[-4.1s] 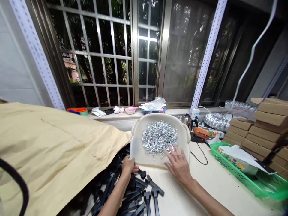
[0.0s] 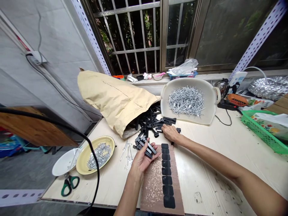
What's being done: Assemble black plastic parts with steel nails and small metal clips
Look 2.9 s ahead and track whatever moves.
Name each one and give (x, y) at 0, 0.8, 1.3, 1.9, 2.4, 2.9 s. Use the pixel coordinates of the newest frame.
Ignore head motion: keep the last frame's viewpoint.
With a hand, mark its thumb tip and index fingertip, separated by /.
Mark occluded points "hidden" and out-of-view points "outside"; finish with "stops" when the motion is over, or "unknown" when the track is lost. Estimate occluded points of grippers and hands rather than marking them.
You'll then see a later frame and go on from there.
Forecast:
bunch of black plastic parts: (145, 147) (137, 146) (141, 141) (151, 136) (152, 134) (156, 132)
left hand: (148, 142)/(150, 139) (145, 144)/(145, 140) (150, 145)/(146, 143) (161, 140)/(158, 140) (162, 136)/(160, 134) (167, 134)/(165, 132)
right hand: (165, 130)/(163, 131) (148, 150)/(142, 149) (155, 135)/(155, 131) (172, 129)/(170, 129) (182, 111)/(183, 105) (187, 111)/(185, 111)

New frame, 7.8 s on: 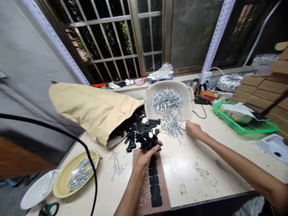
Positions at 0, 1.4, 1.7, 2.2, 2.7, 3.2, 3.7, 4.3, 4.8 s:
bunch of black plastic parts: (149, 141) (154, 144) (157, 141) (152, 136) (154, 137) (154, 138) (152, 137) (155, 137) (147, 134)
left hand: (159, 146)/(159, 142) (160, 150)/(159, 147) (162, 146)/(161, 144) (161, 142)/(159, 139) (162, 143)/(161, 140) (164, 144)/(163, 140) (158, 141)/(155, 139) (155, 141)/(156, 139) (156, 139)/(154, 135)
right hand: (188, 128)/(187, 128) (152, 133)/(153, 135) (165, 133)/(161, 127) (180, 134)/(183, 138) (165, 119)/(166, 112) (163, 130)/(161, 126) (186, 140)/(184, 143) (165, 124)/(165, 124) (172, 121)/(172, 122)

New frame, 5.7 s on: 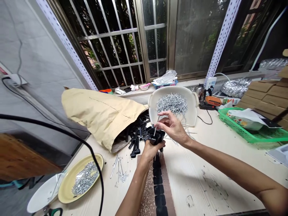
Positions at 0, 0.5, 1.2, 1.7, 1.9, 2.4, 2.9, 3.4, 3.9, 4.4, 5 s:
bunch of black plastic parts: (156, 136) (154, 137) (151, 136) (155, 136) (156, 136) (157, 135) (159, 132) (159, 128) (157, 131) (117, 130) (121, 141)
left hand: (166, 142)/(163, 140) (162, 143)/(159, 144) (161, 141)/(157, 140) (166, 141)/(162, 137) (166, 141)/(163, 137) (168, 140)/(165, 135) (167, 137)/(167, 133) (161, 130)/(160, 127) (167, 139)/(162, 130) (128, 133)/(126, 135) (127, 146)/(123, 141)
right hand: (157, 125)/(158, 116) (156, 134)/(158, 137) (161, 128)/(161, 132) (154, 125)/(152, 118) (154, 125)/(153, 121) (155, 128)/(151, 124) (163, 132)/(159, 136) (162, 127)/(161, 124) (158, 124)/(152, 126) (147, 140)/(142, 138) (133, 142)/(135, 137)

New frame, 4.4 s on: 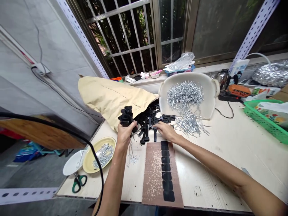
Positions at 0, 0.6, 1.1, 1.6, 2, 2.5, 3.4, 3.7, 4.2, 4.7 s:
bunch of black plastic parts: (127, 117) (131, 128) (151, 131) (158, 133) (159, 133) (157, 136) stops
black plastic part with nail: hidden hidden hidden hidden hidden hidden (170, 146) (168, 150) (170, 155) (174, 149)
left hand: (138, 121)/(135, 122) (137, 132)/(133, 128) (148, 138)/(150, 126) (153, 138)/(157, 129) (157, 138)/(158, 128) (174, 143)/(179, 132) (135, 157)/(137, 158) (135, 158)/(137, 158) (136, 158)/(138, 157) (137, 158)/(139, 157)
right hand: (156, 128)/(152, 127) (142, 129)/(144, 125) (151, 116)/(150, 112) (170, 131)/(167, 131) (172, 127)/(171, 128) unknown

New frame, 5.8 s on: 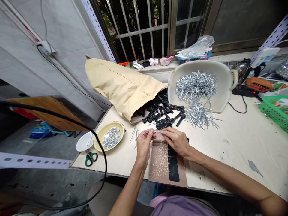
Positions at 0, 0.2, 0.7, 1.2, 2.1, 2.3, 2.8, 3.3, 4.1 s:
black plastic part with nail: (175, 137) (176, 136) (178, 137) (178, 136) (174, 137) (180, 136) (194, 131) (202, 137) (202, 137)
left hand: (154, 131)/(154, 130) (155, 131)/(155, 131) (158, 133)/(157, 132) (158, 133)/(157, 131) (157, 133)/(157, 132) (160, 135)/(159, 132) (162, 141)/(160, 137) stops
right hand: (164, 136)/(158, 132) (165, 135)/(159, 132) (166, 136)/(163, 134) (164, 134)/(165, 134) (162, 134)/(161, 135) (168, 134)/(167, 135) (179, 138)/(178, 140) (180, 140)/(180, 145) (177, 142)/(177, 143)

